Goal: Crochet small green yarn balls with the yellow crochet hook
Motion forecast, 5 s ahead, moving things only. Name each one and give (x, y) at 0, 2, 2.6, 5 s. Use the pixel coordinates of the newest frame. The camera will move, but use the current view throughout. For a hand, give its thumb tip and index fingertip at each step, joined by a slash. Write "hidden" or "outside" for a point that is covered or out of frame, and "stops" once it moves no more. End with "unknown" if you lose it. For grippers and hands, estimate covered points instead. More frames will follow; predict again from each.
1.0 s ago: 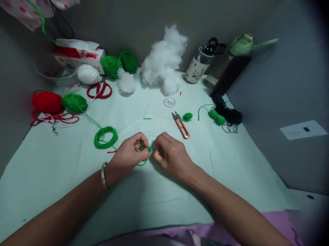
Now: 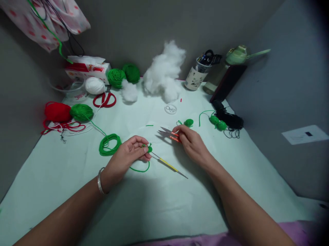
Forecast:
yellow crochet hook: (168, 165) (168, 165) (174, 180) (245, 225)
orange thread snips: (171, 135) (182, 129) stops
small green crochet piece: (149, 149) (150, 157) (146, 180) (203, 210)
left hand: (152, 147)/(147, 145) (154, 164)/(155, 155) (157, 172)/(150, 173) unknown
right hand: (180, 132)/(173, 135) (173, 205)/(159, 196) (179, 182)/(170, 182) (205, 209)/(212, 210)

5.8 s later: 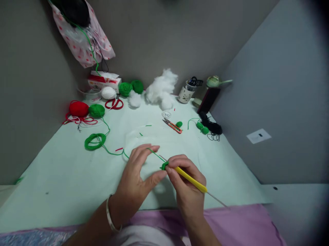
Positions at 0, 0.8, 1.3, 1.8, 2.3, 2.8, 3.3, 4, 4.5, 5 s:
yellow crochet hook: (191, 180) (189, 178) (190, 178) (187, 180) (190, 175) (187, 170) (189, 165) (190, 162) (189, 164) (187, 166)
right hand: (167, 167)/(169, 169) (165, 168)/(169, 171) (168, 166)/(170, 169) (168, 166)/(168, 169) (173, 165)/(170, 164) (172, 167)/(169, 164) (176, 162)/(170, 162) (178, 161)/(171, 164) (175, 161)/(170, 161) (173, 164)/(168, 163)

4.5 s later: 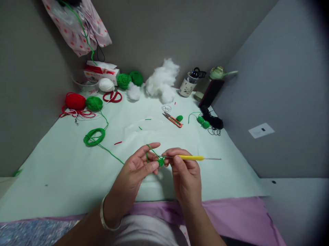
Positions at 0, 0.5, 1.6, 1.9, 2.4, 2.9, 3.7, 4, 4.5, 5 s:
yellow crochet hook: (189, 158) (187, 160) (195, 162) (189, 166) (188, 159) (192, 161) (170, 201) (195, 172) (176, 184) (169, 189)
small green crochet piece: (161, 162) (160, 163) (157, 162) (161, 166) (161, 164) (159, 165) (160, 164) (154, 162) (158, 165) (157, 164)
left hand: (161, 159)/(160, 145) (161, 159)/(158, 141) (158, 159)/(158, 156) (162, 162)/(160, 148) (160, 161)/(157, 143) (158, 160)/(156, 145) (162, 164)/(155, 144) (156, 156)/(157, 143) stops
right hand: (174, 155)/(169, 155) (172, 157)/(167, 157) (178, 157)/(172, 158) (171, 161)/(164, 162) (175, 156)/(169, 157) (177, 159)/(169, 162) (160, 175)/(152, 169) (176, 166)/(169, 165) (163, 166)/(156, 161) (160, 169)/(154, 159)

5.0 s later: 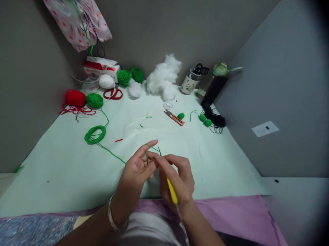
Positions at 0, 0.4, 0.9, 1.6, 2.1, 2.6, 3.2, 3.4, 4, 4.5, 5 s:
yellow crochet hook: (171, 188) (192, 160) (190, 155) (168, 198) (184, 178) (192, 161) (196, 180) (185, 190) (175, 188) (192, 157) (195, 173)
left hand: (162, 157)/(159, 142) (159, 158)/(160, 143) (160, 159)/(160, 146) (161, 161)/(158, 143) (162, 157)/(160, 143) (162, 158)/(163, 148) (160, 158)/(159, 147) (161, 159)/(157, 144) (161, 157)/(161, 144) (161, 159)/(161, 147) (157, 160)/(157, 147)
right hand: (162, 167)/(156, 157) (176, 157)/(170, 158) (178, 153)/(171, 157) (163, 172)/(153, 167) (166, 164)/(158, 158) (173, 156)/(168, 156) (173, 169)/(165, 167) (166, 171)/(157, 166) (165, 167)/(158, 160) (175, 155)/(168, 156) (174, 168)/(164, 167)

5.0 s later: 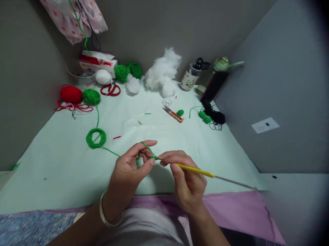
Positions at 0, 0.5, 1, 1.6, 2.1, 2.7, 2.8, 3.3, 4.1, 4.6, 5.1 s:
yellow crochet hook: (193, 169) (186, 177) (196, 156) (172, 198) (187, 170) (191, 155) (192, 154) (195, 163) (191, 164) (188, 160) (196, 161)
coil of green yarn: (96, 138) (96, 138) (96, 138) (96, 138) (98, 142) (98, 142) (98, 142) (98, 142) (101, 143) stops
left hand: (155, 156)/(155, 143) (158, 162)/(158, 147) (158, 157)/(157, 142) (159, 159)/(157, 143) (161, 158)/(159, 142) (160, 157)/(161, 147) (159, 157)/(160, 146) (157, 159)/(157, 147) (160, 158)/(158, 141) (159, 158)/(160, 144) (157, 162)/(158, 145)
right hand: (172, 165)/(162, 164) (167, 167)/(159, 165) (180, 155)/(172, 158) (162, 169)/(154, 164) (166, 163)/(160, 157) (177, 153)/(169, 153) (179, 153)/(171, 155) (177, 160)/(168, 160) (171, 158)/(165, 157) (174, 156)/(167, 157) (178, 159)/(170, 160)

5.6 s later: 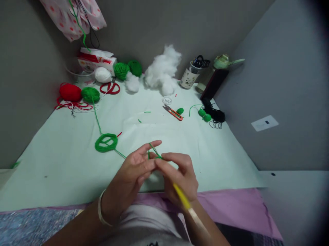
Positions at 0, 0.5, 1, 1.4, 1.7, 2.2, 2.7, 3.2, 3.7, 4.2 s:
yellow crochet hook: (179, 193) (178, 182) (191, 155) (194, 153) (196, 168) (200, 174) (202, 179) (196, 187) (202, 162) (193, 183)
left hand: (160, 158)/(158, 141) (160, 155)/(160, 141) (159, 157)/(160, 144) (158, 158)/(159, 145) (156, 159)/(160, 148) (157, 161)/(160, 149) (156, 161)/(160, 149) (160, 161)/(160, 148) (160, 160)/(161, 147) (154, 160)/(157, 148)
right hand: (165, 166)/(156, 162) (164, 163)/(156, 158) (174, 152)/(167, 153) (178, 153)/(170, 156) (175, 162)/(166, 163) (176, 167)/(167, 166) (176, 169)/(167, 167) (172, 170)/(163, 168) (182, 159)/(175, 162) (170, 170)/(161, 168)

